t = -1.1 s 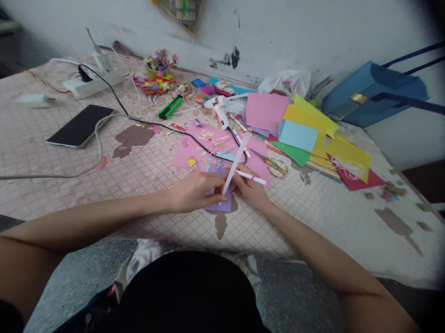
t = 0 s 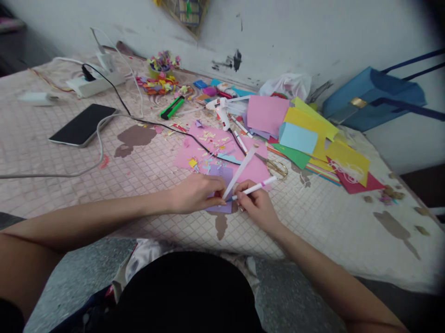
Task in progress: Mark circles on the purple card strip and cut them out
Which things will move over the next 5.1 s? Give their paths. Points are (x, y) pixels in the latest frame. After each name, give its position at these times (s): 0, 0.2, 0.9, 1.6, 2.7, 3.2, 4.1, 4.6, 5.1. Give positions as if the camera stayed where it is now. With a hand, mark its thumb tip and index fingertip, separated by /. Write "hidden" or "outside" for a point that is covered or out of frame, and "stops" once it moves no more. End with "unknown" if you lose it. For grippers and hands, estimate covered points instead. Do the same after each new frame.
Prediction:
white marker with pink band: (254, 188) (251, 189) (248, 189) (247, 187) hidden (230, 173) (246, 183) (248, 191) (251, 208)
right hand: (236, 193)/(236, 197) (233, 196)/(234, 200) (230, 198)/(231, 201) (229, 197)/(229, 200) (223, 194)/(223, 197) (219, 196)/(220, 197) (227, 194)/(230, 198) (228, 200)/(230, 203) (230, 209)/(231, 213)

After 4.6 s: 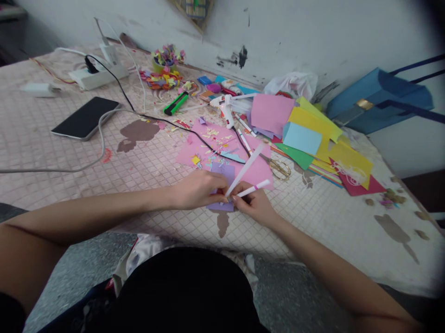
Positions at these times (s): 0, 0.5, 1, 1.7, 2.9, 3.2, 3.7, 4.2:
white marker with pink band: (251, 190) (254, 207) (254, 205) (254, 209) (252, 213) (248, 220) (255, 200) (245, 172)
right hand: (231, 198)/(233, 201) (232, 207)/(233, 211) (232, 206)/(233, 209) (232, 206)/(233, 211) (231, 210)/(230, 214) (227, 214)/(226, 216) (234, 204)/(233, 206) (227, 188)/(228, 191)

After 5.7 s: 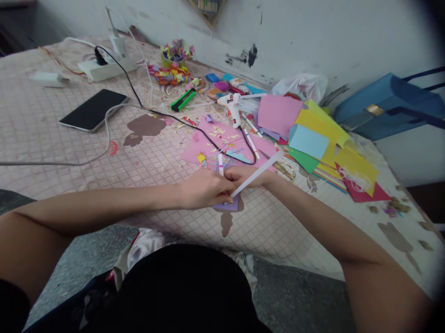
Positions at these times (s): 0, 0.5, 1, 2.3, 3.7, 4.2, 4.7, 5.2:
white marker with pink band: (221, 166) (268, 185) (256, 226) (249, 231) (260, 200) (258, 195) (250, 184) (241, 173)
right hand: (221, 199)/(228, 198) (253, 187)/(252, 189) (236, 216)/(230, 214) (233, 219)/(227, 217) (239, 202)/(238, 204) (237, 199)/(238, 202) (231, 191)/(234, 194) (229, 191)/(231, 194)

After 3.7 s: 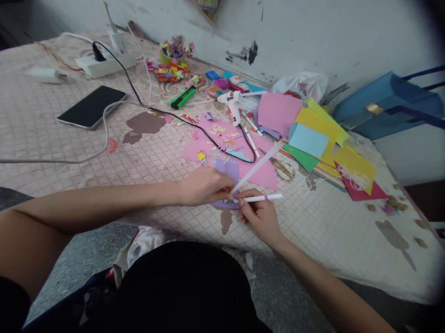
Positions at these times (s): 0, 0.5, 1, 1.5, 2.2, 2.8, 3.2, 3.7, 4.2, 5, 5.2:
white marker with pink band: (259, 198) (258, 193) (249, 182) (241, 171) (273, 158) (271, 158) (269, 160) (276, 158) (272, 165) (258, 172) (255, 168)
translucent hot glue stick: (256, 167) (257, 168) (257, 169) (258, 168) (228, 133) (225, 118) (230, 139) (237, 139) stops
small white marker cap: hidden hidden hidden hidden hidden hidden hidden (226, 155) (224, 168) (225, 174) (225, 173)
left hand: (231, 197)/(222, 196) (230, 197)/(223, 195) (228, 196)/(228, 195) (231, 197)/(232, 195) (232, 174)/(224, 176) (210, 153)/(206, 156) (205, 156)/(200, 161) (210, 158)/(226, 155) (229, 179)/(234, 168) (231, 185)/(226, 178) (233, 183)/(223, 177)
right hand: (239, 200)/(238, 202) (237, 197)/(237, 200) (231, 189)/(233, 192) (229, 189)/(231, 192) (262, 159)/(260, 160) (264, 157)/(261, 159) (264, 157)/(260, 160) (265, 158)/(260, 159) (262, 165)/(252, 165) (245, 169)/(238, 172) (245, 166)/(238, 170)

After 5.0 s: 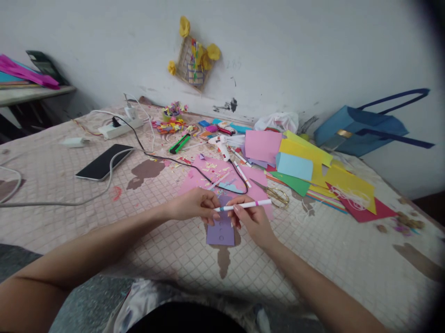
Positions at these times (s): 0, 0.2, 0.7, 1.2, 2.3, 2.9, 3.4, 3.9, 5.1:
white marker with pink band: (246, 205) (243, 202) (245, 201) (249, 198) (257, 192) (244, 164) stops
translucent hot glue stick: (220, 180) (220, 180) (220, 180) (220, 180) (217, 181) (230, 150) (240, 158) (242, 170) (243, 174)
small white marker cap: (217, 210) (217, 209) (221, 208) (226, 204) (232, 187) hidden hidden hidden hidden
left hand: (222, 220)/(219, 214) (224, 218)/(216, 213) (226, 213)/(220, 213) (227, 207)/(223, 211) (200, 191)/(204, 188) (219, 154)/(218, 150) (235, 160)/(234, 159) (214, 174)/(215, 176) (213, 200)/(214, 196)
right hand: (233, 204)/(229, 207) (233, 201)/(229, 205) (233, 202)/(230, 205) (237, 199)/(234, 203) (249, 191)/(245, 189) (248, 170)/(238, 165) (251, 162)/(246, 163) (249, 175)/(248, 176) (262, 190)/(263, 193)

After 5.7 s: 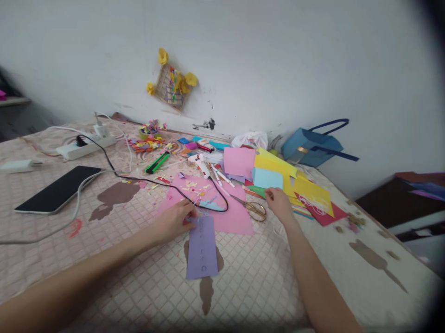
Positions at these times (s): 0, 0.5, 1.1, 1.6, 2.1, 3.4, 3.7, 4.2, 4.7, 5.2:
green utility knife: (158, 163) (158, 163) (158, 163) (159, 160) (181, 155) (243, 193) (257, 187) (244, 194) (234, 198) (236, 197)
light blue paper sheet: (268, 179) (268, 179) (265, 182) (267, 170) stops
left hand: (192, 225)/(194, 221) (197, 212)/(199, 208) (194, 210)/(197, 214) (159, 165)/(156, 161) (182, 172)/(181, 172) (194, 197)/(196, 201) (197, 203)/(200, 207) (198, 206)/(197, 212) (197, 204)/(202, 203) (199, 227)/(197, 221)
right hand: (267, 194)/(263, 194) (281, 191)/(283, 183) (266, 175)/(268, 175) (253, 190)/(252, 183) (237, 193)/(232, 187) (241, 195)/(235, 196) (255, 188)/(248, 190) (241, 194)/(238, 197) (231, 200)/(227, 201) (231, 199)/(230, 201)

